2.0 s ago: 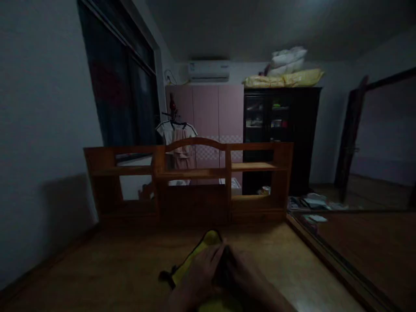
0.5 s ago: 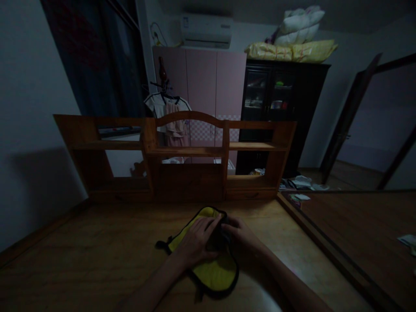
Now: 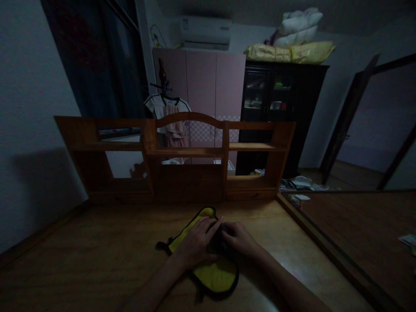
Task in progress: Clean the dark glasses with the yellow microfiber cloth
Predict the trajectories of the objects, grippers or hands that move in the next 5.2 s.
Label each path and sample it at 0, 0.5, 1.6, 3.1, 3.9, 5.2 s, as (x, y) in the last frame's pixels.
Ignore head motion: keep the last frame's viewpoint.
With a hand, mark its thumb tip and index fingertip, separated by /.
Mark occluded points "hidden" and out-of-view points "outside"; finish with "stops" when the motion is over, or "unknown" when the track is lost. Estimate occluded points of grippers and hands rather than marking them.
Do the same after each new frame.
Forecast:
yellow microfiber cloth with dark edging: (207, 260) (207, 260) hidden (206, 261) (204, 258) (197, 262)
small dark glass: (217, 239) (218, 239) (218, 239) (218, 242) (211, 229) (215, 235)
left hand: (217, 256)/(222, 219) (219, 255)/(222, 217) (216, 257)/(222, 217) (218, 259)/(222, 219) (218, 242)/(206, 205) (215, 248)/(223, 219)

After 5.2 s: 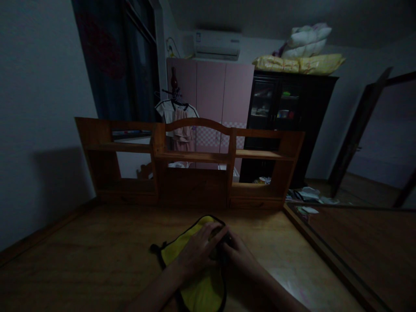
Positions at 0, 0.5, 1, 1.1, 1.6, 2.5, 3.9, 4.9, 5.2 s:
small dark glass: (218, 244) (218, 247) (214, 247) (214, 246) (212, 247) (210, 249) (210, 251) (212, 249) (213, 245)
left hand: (218, 258)/(228, 228) (221, 267)/(227, 226) (192, 223)/(197, 214) (193, 227)/(197, 219) (190, 231)/(194, 225) (198, 228)/(204, 235) (198, 223)/(203, 222) (211, 229)/(215, 230) (222, 263)/(220, 229)

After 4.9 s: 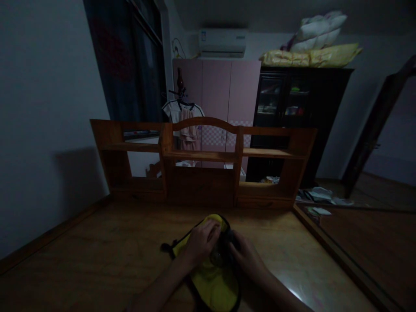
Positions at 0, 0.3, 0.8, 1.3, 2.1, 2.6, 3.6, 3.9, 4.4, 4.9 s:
left hand: (219, 228)/(223, 229) (230, 262)/(228, 228) (229, 266)/(228, 229) (230, 265)/(229, 230) (232, 272)/(231, 225) (232, 269)/(232, 224) (231, 267)/(230, 224) (231, 270)/(232, 225) (230, 273)/(234, 231) (231, 273)/(230, 233)
right hand: (228, 242)/(224, 238) (229, 239)/(224, 231) (233, 246)/(224, 233) (236, 231)/(234, 231) (231, 239)/(235, 241) (231, 243)/(229, 230) (233, 237)/(235, 236) (229, 243)/(228, 232) (231, 243)/(228, 237) (231, 243)/(228, 239)

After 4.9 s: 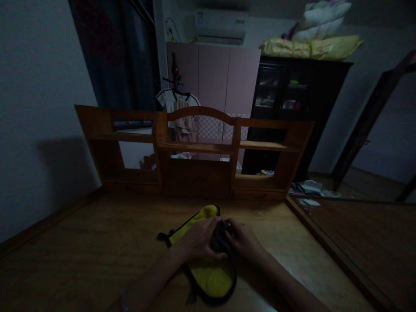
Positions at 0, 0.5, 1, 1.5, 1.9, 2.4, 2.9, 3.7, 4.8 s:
left hand: (227, 259)/(226, 222) (227, 260)/(226, 222) (226, 261)/(224, 223) (226, 261)/(223, 224) (226, 260)/(223, 223) (227, 261)/(227, 213) stops
right hand: (226, 232)/(223, 228) (226, 233)/(224, 229) (223, 234)/(222, 221) (223, 234)/(221, 218) (228, 231)/(222, 217) (227, 227)/(224, 227) (228, 227)/(222, 226) (230, 225)/(224, 225) (230, 224)/(224, 226)

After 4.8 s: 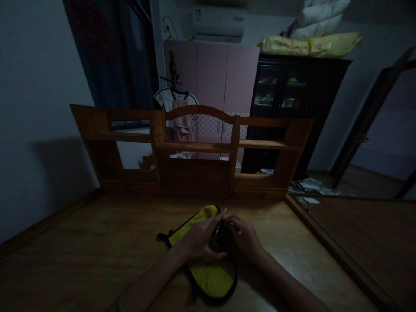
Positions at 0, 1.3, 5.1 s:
yellow microfiber cloth with dark edging: (207, 261) (206, 261) (196, 239)
left hand: (226, 260)/(225, 210) (225, 259)/(229, 214) (225, 260)/(228, 219)

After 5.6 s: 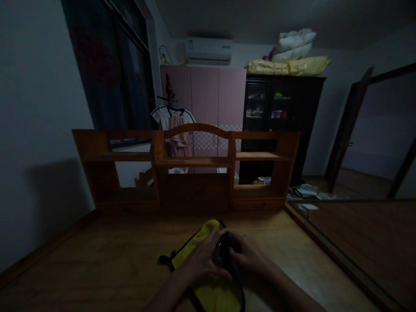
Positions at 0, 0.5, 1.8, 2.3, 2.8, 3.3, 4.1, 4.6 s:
yellow microfiber cloth with dark edging: (205, 267) (209, 277) (212, 278) stops
left hand: (231, 281)/(229, 230) (228, 275)/(228, 230) (230, 273)/(226, 229) (229, 279)/(235, 236) (227, 279)/(238, 238) (230, 278)/(237, 237) (230, 276)/(231, 236) (231, 279)/(231, 237)

